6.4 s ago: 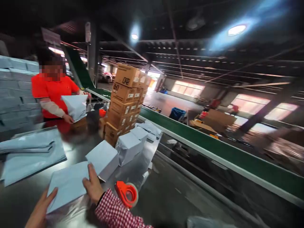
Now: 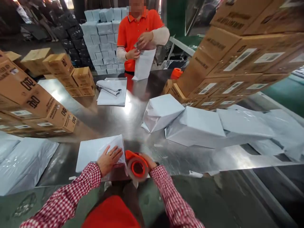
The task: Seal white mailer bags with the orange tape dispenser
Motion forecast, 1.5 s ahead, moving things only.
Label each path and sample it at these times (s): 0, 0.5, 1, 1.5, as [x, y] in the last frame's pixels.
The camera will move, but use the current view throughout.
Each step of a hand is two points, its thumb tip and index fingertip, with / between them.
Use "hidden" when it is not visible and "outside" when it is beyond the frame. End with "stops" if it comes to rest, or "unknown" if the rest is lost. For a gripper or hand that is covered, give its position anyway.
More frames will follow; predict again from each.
orange tape dispenser: [136, 167] [124, 180] [109, 196] [92, 215]
left hand: [120, 164]/[123, 153] [106, 167]/[110, 153] [102, 177]/[109, 168] [101, 177]/[108, 167]

